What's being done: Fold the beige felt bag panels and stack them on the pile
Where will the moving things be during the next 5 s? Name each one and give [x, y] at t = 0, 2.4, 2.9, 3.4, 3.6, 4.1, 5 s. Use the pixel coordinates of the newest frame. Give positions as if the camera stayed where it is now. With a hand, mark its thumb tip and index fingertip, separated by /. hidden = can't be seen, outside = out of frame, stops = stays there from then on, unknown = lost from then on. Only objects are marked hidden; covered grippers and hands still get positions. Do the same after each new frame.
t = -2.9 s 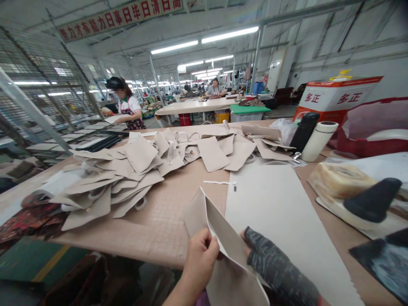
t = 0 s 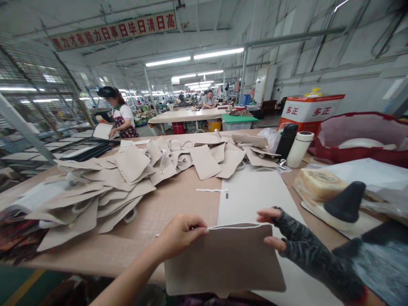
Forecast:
beige felt bag panel: [231, 161] [230, 159] [236, 169] [230, 237] [221, 237] [219, 243] [223, 242]
left hand: [205, 233]/[207, 237] [234, 183]/[231, 179] [224, 175]/[227, 173] [242, 255]/[244, 260] [238, 229]/[233, 241] [233, 234]/[225, 243] [216, 224]/[216, 235]

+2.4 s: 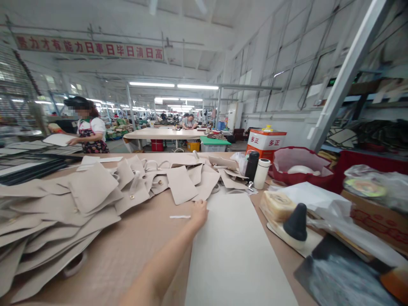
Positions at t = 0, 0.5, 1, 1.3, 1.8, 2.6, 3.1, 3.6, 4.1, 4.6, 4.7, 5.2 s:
beige felt bag panel: [207, 184] [215, 193] [209, 274] [198, 276] [194, 284] [197, 284] [202, 297] [211, 304] [218, 297] [224, 289] [226, 289] [232, 288]
left hand: [210, 210]/[207, 205] [200, 202]/[203, 200] [216, 300]/outside [213, 265]/[207, 281] [207, 273]/[199, 287] [189, 263]/[188, 278] [175, 263]/[174, 242] [176, 274]/[180, 274] [180, 286]/[184, 293] [188, 294]/[196, 297] [189, 292]/[200, 277] [203, 290]/[204, 291]

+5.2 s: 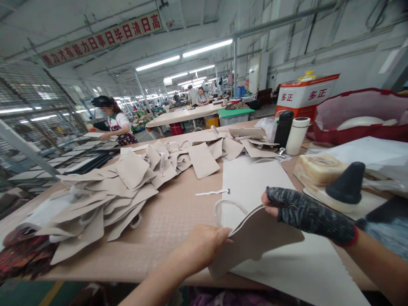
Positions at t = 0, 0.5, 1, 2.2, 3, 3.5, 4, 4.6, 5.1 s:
beige felt bag panel: [254, 241] [251, 245] [250, 254] [256, 259] [246, 262] [241, 260] [230, 263] [228, 269] [210, 260]
left hand: [230, 241]/[232, 242] [229, 238]/[231, 239] [231, 238]/[233, 245] [238, 235]/[244, 238] [241, 232]/[243, 241] [232, 236]/[234, 240] [221, 233]/[220, 241] [213, 232]/[216, 235] [199, 221]/[195, 236]
right hand: [271, 208]/[267, 210] [266, 207]/[263, 212] [264, 213]/[262, 218] [266, 215]/[260, 211] [256, 225]/[245, 215] [264, 223]/[255, 222] [262, 231]/[255, 233] [229, 235]/[232, 237] [224, 231]/[229, 235]

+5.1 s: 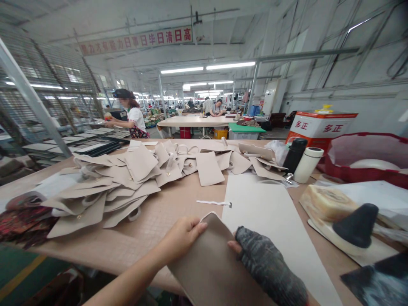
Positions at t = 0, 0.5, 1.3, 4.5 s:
beige felt bag panel: [209, 168] [209, 168] [209, 168] [211, 241]
thin white strip: [212, 203] [212, 203] [212, 203] [293, 169]
left hand: [209, 225]/[201, 239] [212, 225]/[203, 239] [215, 224]/[207, 235] [210, 245]/[208, 239]
right hand: [231, 240]/[234, 246] [228, 239]/[234, 245] [227, 228]/[230, 247] [284, 186]/[287, 179]

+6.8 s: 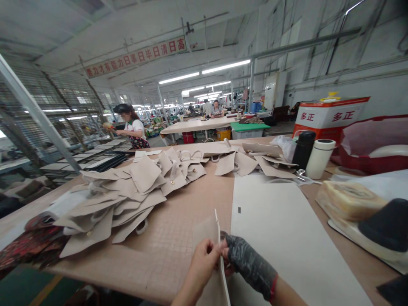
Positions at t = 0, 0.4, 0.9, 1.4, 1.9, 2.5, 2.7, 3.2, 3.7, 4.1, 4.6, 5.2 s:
beige felt bag panel: [214, 259] [214, 260] [211, 257] [221, 254] [208, 236] [228, 260] [232, 269] [235, 260] [233, 256] [235, 259] [236, 261] [234, 265]
left hand: [223, 242]/[215, 254] [206, 242]/[202, 255] [203, 229]/[202, 242] [201, 233]/[203, 246] [203, 218]/[206, 230] [195, 229]/[195, 210] [200, 236]/[206, 229] [206, 239]/[209, 242] [209, 240]/[212, 248] [216, 242]/[219, 250] [222, 244]/[222, 248] [225, 241]/[226, 247]
right hand: [219, 251]/[220, 255] [233, 245]/[236, 248] [226, 262]/[225, 245] [245, 251]/[245, 252] unknown

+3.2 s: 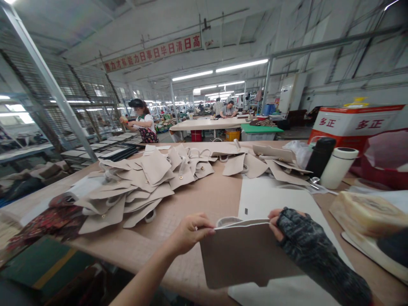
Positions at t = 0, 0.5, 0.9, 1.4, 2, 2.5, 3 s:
beige felt bag panel: [245, 253] [244, 250] [245, 252] [246, 254] [245, 257] [245, 253] [254, 265]
left hand: [217, 231]/[219, 234] [220, 232]/[223, 240] [227, 235]/[230, 243] [232, 237]/[232, 242] [236, 235]/[237, 241] [225, 233]/[224, 242] [247, 236]/[252, 240]
right hand: [275, 223]/[272, 220] [277, 223]/[272, 220] [278, 222]/[273, 221] [277, 222]/[272, 221] [276, 227]/[270, 226] [288, 230]/[284, 220] [285, 230]/[280, 227]

